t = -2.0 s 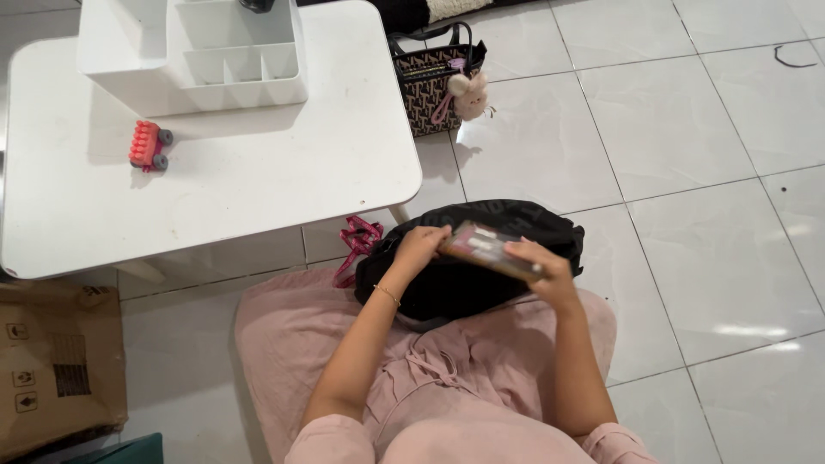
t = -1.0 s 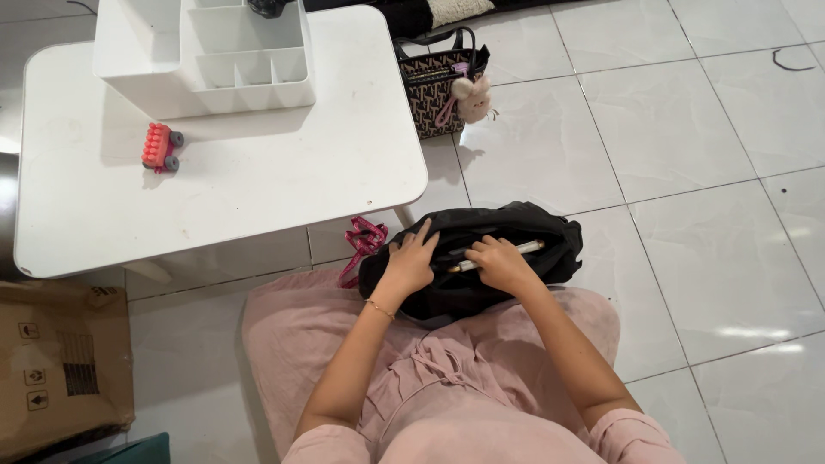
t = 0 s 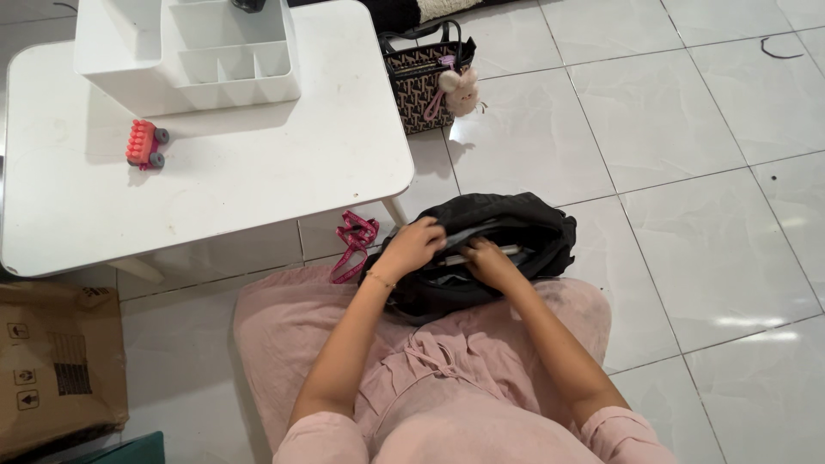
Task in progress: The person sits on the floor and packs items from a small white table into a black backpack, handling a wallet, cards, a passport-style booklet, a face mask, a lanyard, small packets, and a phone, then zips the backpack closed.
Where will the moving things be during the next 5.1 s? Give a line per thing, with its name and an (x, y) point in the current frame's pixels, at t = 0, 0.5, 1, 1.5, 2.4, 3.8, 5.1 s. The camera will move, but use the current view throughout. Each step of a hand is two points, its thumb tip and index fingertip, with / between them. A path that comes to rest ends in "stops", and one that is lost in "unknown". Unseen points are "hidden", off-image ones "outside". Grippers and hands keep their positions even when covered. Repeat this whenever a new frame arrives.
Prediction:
left hand: (443, 242)/(441, 240) (399, 247)/(395, 235) (398, 254)/(401, 256) (410, 269)/(398, 255) (416, 255)/(414, 248) (424, 262)/(417, 254) (408, 263)/(404, 263)
right hand: (467, 264)/(459, 249) (491, 243)/(498, 234) (407, 274)/(408, 268) (416, 273)/(418, 269) (426, 242)/(426, 248) (430, 247)/(433, 252) (445, 245)/(446, 253)

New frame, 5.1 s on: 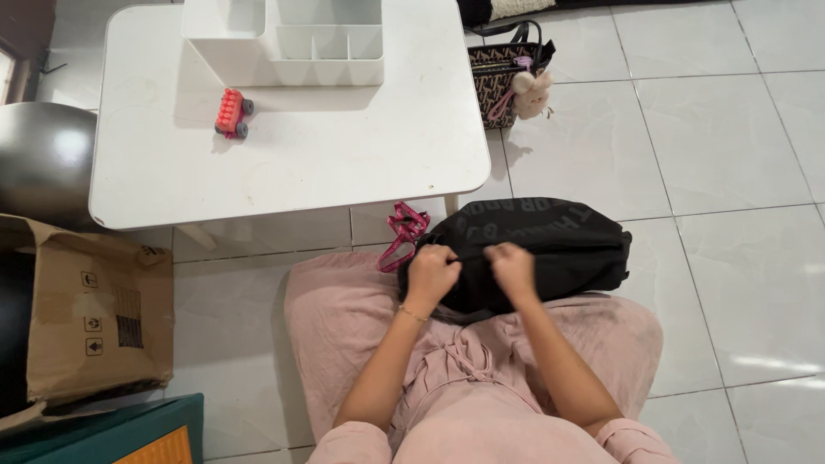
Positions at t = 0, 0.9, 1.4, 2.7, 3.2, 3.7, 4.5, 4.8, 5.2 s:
black bag with gray lettering: (516, 255) (523, 257) (520, 253) (516, 253) (512, 255) (512, 255) (506, 255) (491, 251) (527, 246)
left hand: (455, 260)/(452, 260) (444, 270)/(440, 257) (451, 261)/(447, 258) (489, 254)/(485, 252) (495, 256)/(498, 253) (519, 254)/(522, 252) (551, 259)/(554, 253) (553, 262)/(555, 253) (547, 264)/(553, 239)
right hand: (492, 248)/(491, 256) (498, 251)/(497, 258) (480, 254)/(482, 258) (512, 247)/(511, 256) (519, 246)/(522, 249) (536, 248)/(543, 247) (560, 258)/(568, 259) (576, 259)/(582, 265) (560, 258)/(576, 255)

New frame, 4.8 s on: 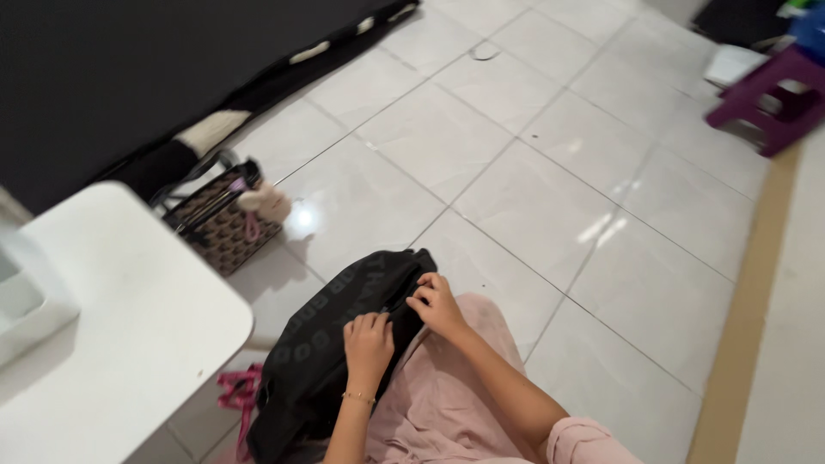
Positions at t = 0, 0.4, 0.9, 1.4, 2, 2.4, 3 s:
black bag with gray lettering: (335, 352) (366, 320) (383, 303) (372, 311) (353, 344) stops
right hand: (410, 302)/(417, 302) (399, 308)/(411, 296) (394, 306)/(404, 297) (392, 305)/(397, 301) (386, 315)/(392, 314) (390, 320)/(394, 316) (437, 269)/(444, 270)

